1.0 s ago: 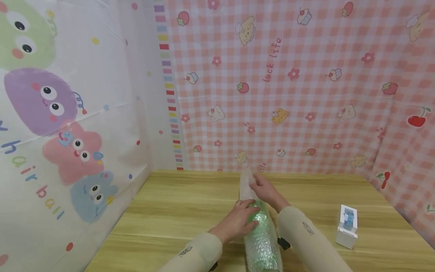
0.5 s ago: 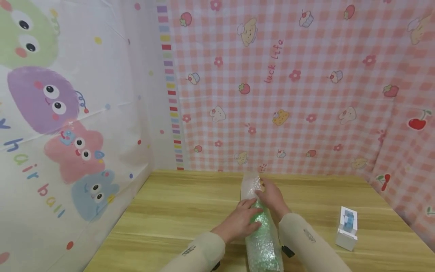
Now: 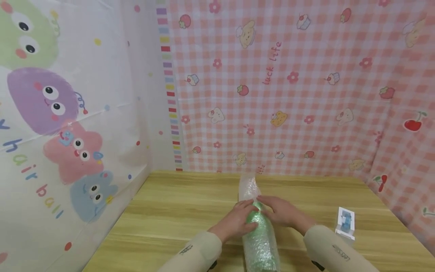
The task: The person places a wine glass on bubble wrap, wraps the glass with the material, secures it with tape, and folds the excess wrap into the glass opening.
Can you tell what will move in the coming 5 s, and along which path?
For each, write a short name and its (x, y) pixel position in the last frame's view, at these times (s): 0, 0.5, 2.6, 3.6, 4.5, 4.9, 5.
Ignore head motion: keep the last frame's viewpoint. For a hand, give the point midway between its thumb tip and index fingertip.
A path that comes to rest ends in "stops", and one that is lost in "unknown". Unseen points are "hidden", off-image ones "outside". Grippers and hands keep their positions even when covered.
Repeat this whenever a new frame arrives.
white and blue tape dispenser: (345, 225) (345, 225) (345, 228) (346, 230) (346, 237) stops
right hand: (255, 200) (259, 203) (341, 230) (346, 221) (346, 215) (343, 209) (342, 211)

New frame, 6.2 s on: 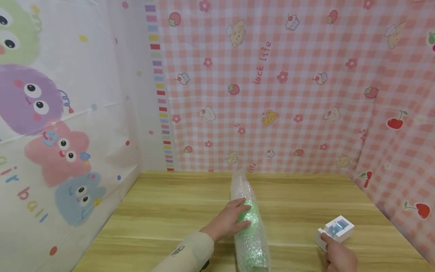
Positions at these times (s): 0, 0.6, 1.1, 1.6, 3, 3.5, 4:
white and blue tape dispenser: (335, 233) (335, 232) (335, 229) (335, 217) (336, 210) stops
piece of clear tape: hidden hidden hidden hidden hidden (268, 214) (257, 209)
right hand: (318, 234) (313, 237) (314, 234) (319, 223) unknown

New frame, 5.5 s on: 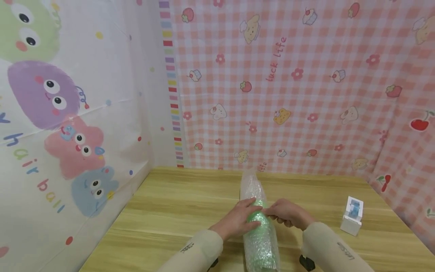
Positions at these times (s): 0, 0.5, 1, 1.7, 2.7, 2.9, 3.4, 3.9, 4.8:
green glass wrapped in bubble wrap: (258, 224) (258, 224) (258, 224) (258, 224) (256, 224) (255, 223) (250, 208) (252, 194) (255, 192)
right hand: (265, 211) (264, 212) (267, 216) (263, 210) (258, 208) (257, 208) (255, 191) (253, 179) (255, 173)

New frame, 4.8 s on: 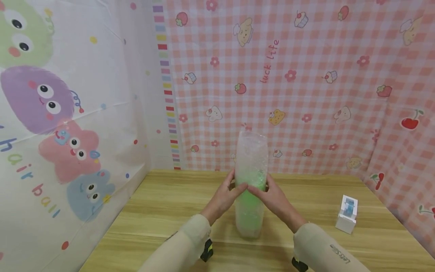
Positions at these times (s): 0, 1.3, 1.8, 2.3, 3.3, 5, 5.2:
green glass wrapped in bubble wrap: (251, 193) (250, 194) (248, 197) (247, 200) (248, 201) (249, 205) (248, 205)
left hand: (241, 171) (242, 173) (242, 177) stops
right hand: (250, 174) (249, 174) (248, 174) (248, 177) (249, 180) (246, 178) (250, 184)

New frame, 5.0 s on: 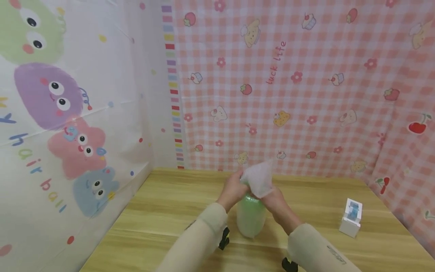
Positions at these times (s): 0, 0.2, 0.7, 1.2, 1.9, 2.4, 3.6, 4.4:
right hand: (249, 179) (254, 184) (254, 185) (254, 187) (259, 181) (253, 193) (257, 192) (258, 189)

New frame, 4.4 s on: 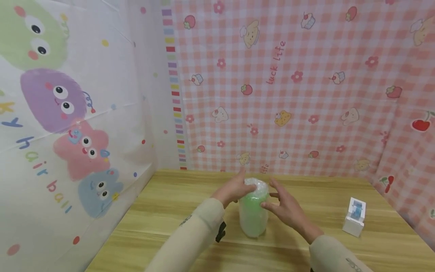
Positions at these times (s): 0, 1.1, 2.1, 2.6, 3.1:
left hand: (247, 174) (251, 183) (250, 180) (249, 185) (249, 180)

